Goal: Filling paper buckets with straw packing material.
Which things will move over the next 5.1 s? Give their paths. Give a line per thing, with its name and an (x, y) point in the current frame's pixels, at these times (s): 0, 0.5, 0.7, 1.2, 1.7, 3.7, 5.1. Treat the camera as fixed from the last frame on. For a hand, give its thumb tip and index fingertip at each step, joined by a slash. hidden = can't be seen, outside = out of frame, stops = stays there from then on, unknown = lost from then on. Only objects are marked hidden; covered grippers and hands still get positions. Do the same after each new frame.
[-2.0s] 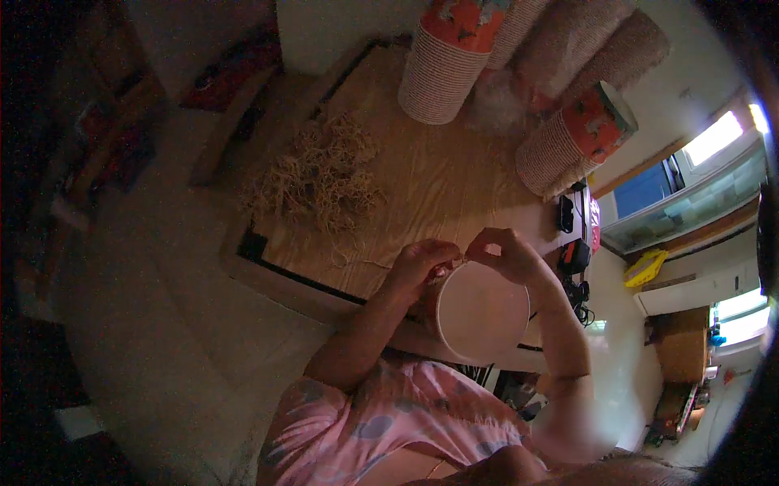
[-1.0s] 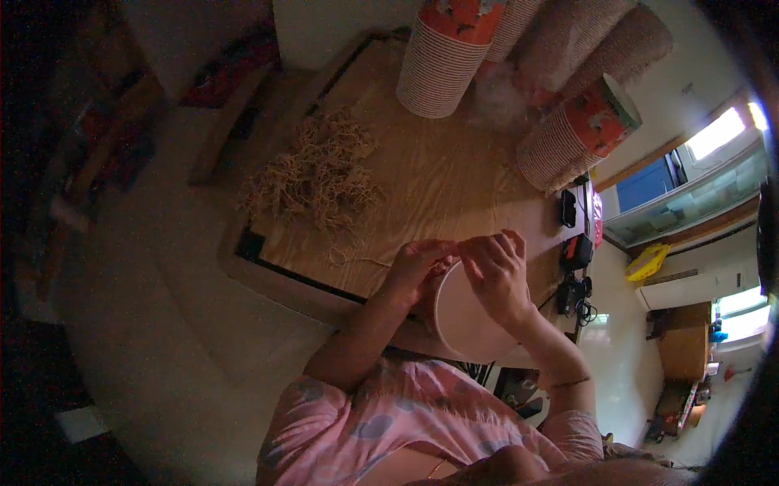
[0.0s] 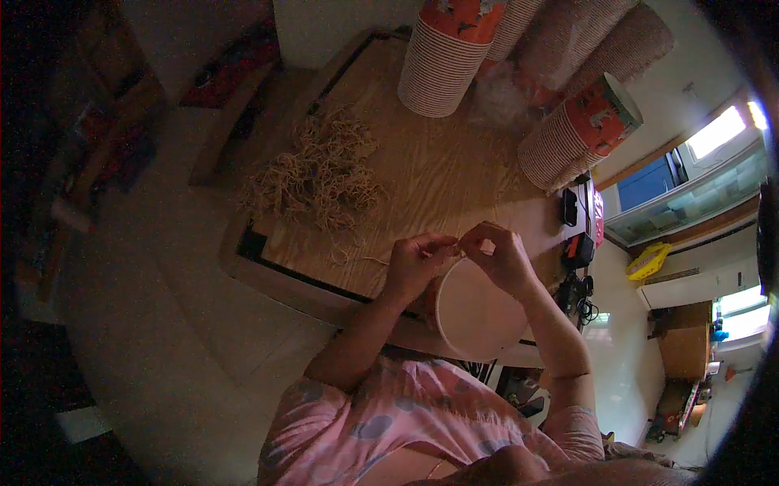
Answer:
length of tan twine: (377, 260) (377, 260) (373, 260) (376, 261) (374, 261) (484, 260) (483, 268)
left hand: (452, 248)/(451, 240) (449, 248)/(446, 242) (443, 253)/(440, 248) (453, 249)/(454, 244) (446, 243)/(447, 243) (474, 240)/(477, 243) (477, 247)/(473, 249)
right hand: (468, 246)/(467, 244) (459, 249)/(463, 235) (462, 248)/(466, 235) (466, 251)/(469, 241) (457, 250)/(461, 242) (477, 253)/(485, 243) (478, 261)/(485, 251)

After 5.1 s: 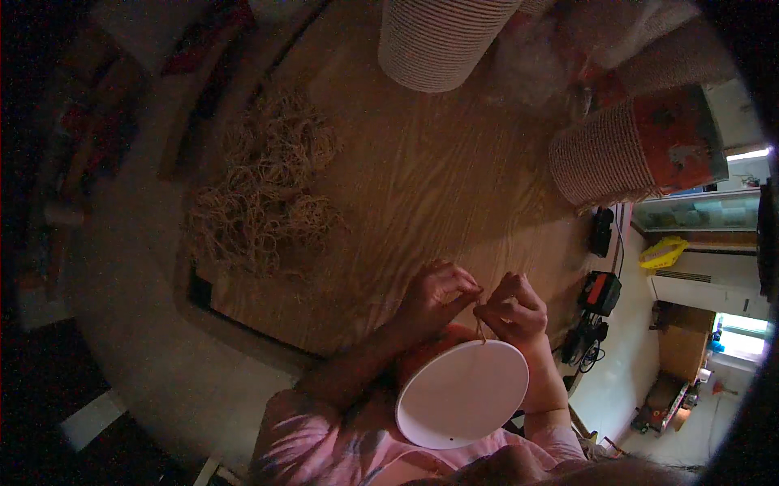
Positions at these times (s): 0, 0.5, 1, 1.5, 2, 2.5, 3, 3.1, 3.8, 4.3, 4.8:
orange paper bucket with white interior: (460, 389) (459, 389) (463, 389) (461, 390) (472, 379) (503, 321) (514, 322) (522, 348) (519, 338) (509, 321) (511, 324)
length of tan twine: (480, 326) (472, 312) (474, 313) (475, 316) (488, 301) (473, 243) (495, 355) (521, 378) (544, 342) (537, 318) (538, 322)
left hand: (478, 297)/(473, 296) (465, 288)/(464, 286) (464, 290)/(462, 285) (463, 290)/(461, 288) (473, 274)/(471, 273) (363, 190)/(360, 184) (441, 336)/(452, 339) (472, 370)/(491, 374) (450, 328)/(454, 326) (443, 314)/(446, 303) (447, 319)/(450, 309)
right hand: (477, 313)/(485, 309) (479, 346)/(483, 334) (484, 332)/(489, 324) (492, 344)/(490, 340) (509, 341)/(509, 326) (546, 315)/(553, 303) (554, 343)/(569, 333) (550, 364)/(567, 355) (502, 341)/(505, 339) (483, 324)/(485, 320) (479, 328)/(484, 326)

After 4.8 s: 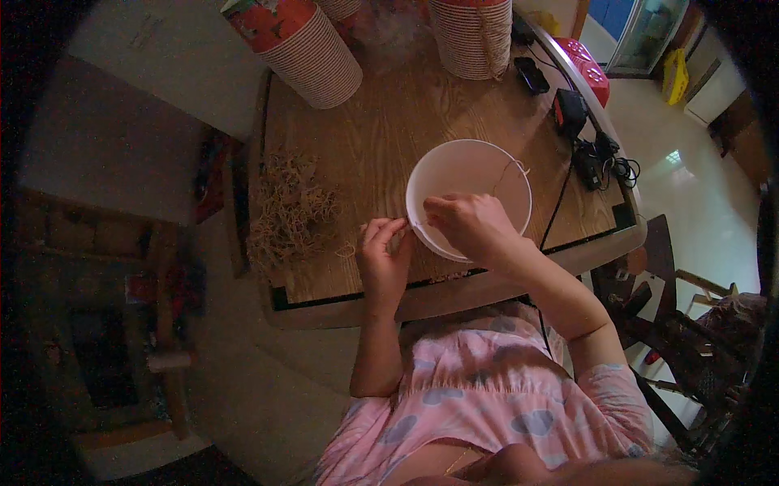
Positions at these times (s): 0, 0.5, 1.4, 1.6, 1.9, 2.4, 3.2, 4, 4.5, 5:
orange paper bucket with white interior: (469, 197) (470, 198) (470, 197) (469, 198) (470, 197) (469, 196) (476, 195) (444, 170) (446, 177) (447, 192)
length of tan twine: (500, 177) (502, 177) (504, 176) (503, 176) (504, 176) (504, 174) (451, 233) (440, 175) (421, 172) (487, 175)
left hand: (407, 233)/(402, 222) (408, 233)/(403, 223) (415, 230)/(410, 221) (414, 229)/(409, 222) (408, 226)/(407, 222) (409, 232)/(402, 221) (419, 240)/(418, 239) (472, 231)/(468, 217) (482, 234)/(494, 194) (498, 195)/(496, 192)
right hand: (438, 220)/(442, 216) (436, 215)/(445, 213) (435, 217)/(435, 212) (430, 223)/(431, 217) (427, 222)/(428, 216) (429, 219)/(433, 214) (450, 241)/(444, 232) (485, 230)/(481, 224) (495, 221)/(492, 216) (493, 179)/(491, 176)

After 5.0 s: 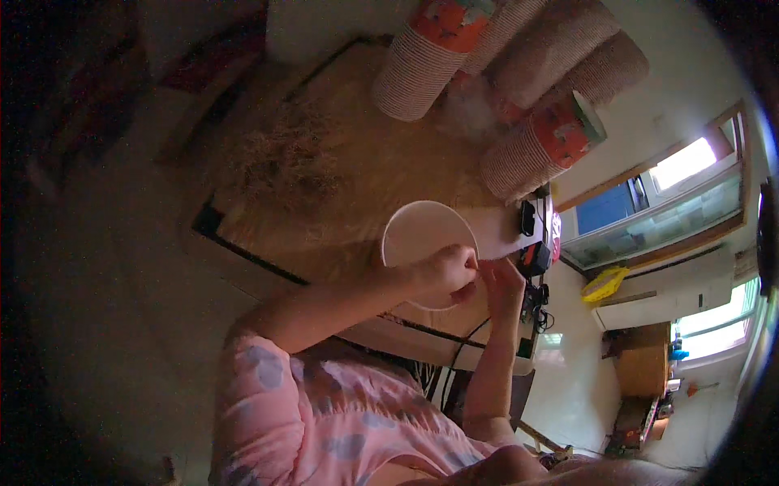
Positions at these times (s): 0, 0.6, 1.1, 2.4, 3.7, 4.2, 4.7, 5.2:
orange paper bucket with white interior: (428, 253) (431, 257) (422, 264) (432, 286) (432, 287) (430, 297) (442, 308) (448, 312)
length of tan twine: (477, 264) (474, 242) (469, 255) (471, 256) (471, 255) (470, 245) (449, 248) (454, 257)
left hand: (475, 281)/(471, 278) (460, 261)/(462, 253) (466, 247)/(463, 250) (456, 262)/(457, 257) (462, 257)/(460, 249) (467, 240)/(459, 236) (453, 253)/(450, 247) (445, 262)/(447, 256)
right hand: (480, 269)/(480, 266) (479, 247)/(479, 245) (473, 261)/(475, 262) (477, 258)/(480, 260) (479, 266)/(479, 265) (476, 250)/(476, 247) (460, 249)/(461, 245) (462, 248)/(462, 247)

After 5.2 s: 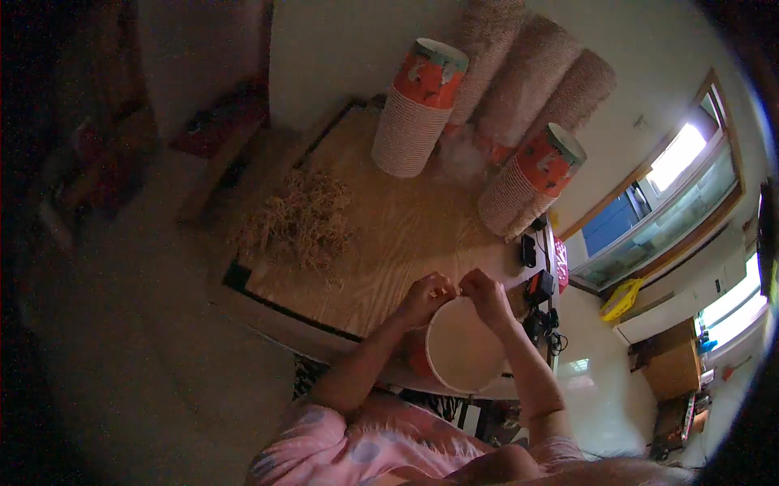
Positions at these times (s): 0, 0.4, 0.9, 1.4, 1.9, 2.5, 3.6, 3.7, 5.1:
orange paper bucket with white interior: (460, 344) (466, 340) (477, 333) stops
length of tan twine: (460, 294) (460, 291) (460, 287) (457, 286) (461, 290) (462, 335) (461, 353) (461, 353) (447, 291)
right hand: (467, 285)/(467, 284) (457, 281)/(460, 282) (465, 276)/(458, 275) (459, 282)/(457, 281) (462, 279)/(460, 281) (461, 289)/(459, 283) (457, 288)/(455, 285) stops

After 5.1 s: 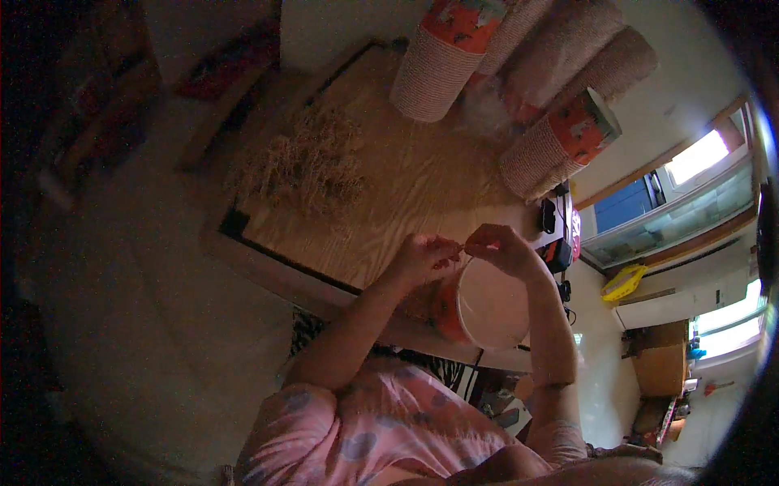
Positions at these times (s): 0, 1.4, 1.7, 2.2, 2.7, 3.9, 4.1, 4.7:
orange paper bucket with white interior: (487, 301) (489, 306) (486, 305) (487, 305) (466, 313) (470, 322) (476, 316) (481, 310)
length of tan twine: (465, 250) (472, 255) (469, 292) (466, 264) (462, 249) (487, 286) (492, 247) (514, 293)
left hand: (457, 251)/(457, 253) (462, 254)/(459, 259) (465, 254)/(463, 256) (462, 248)/(457, 245) (456, 242)/(453, 249) (463, 262)/(457, 256) (458, 281)/(453, 267) (475, 253)/(466, 239)
right hand: (471, 251)/(471, 245) (475, 253)/(475, 252) (469, 252)/(469, 250) (473, 250)/(473, 246) (479, 246)/(479, 244) (486, 260)/(485, 256) (503, 246)/(501, 243) (489, 239)/(487, 239)

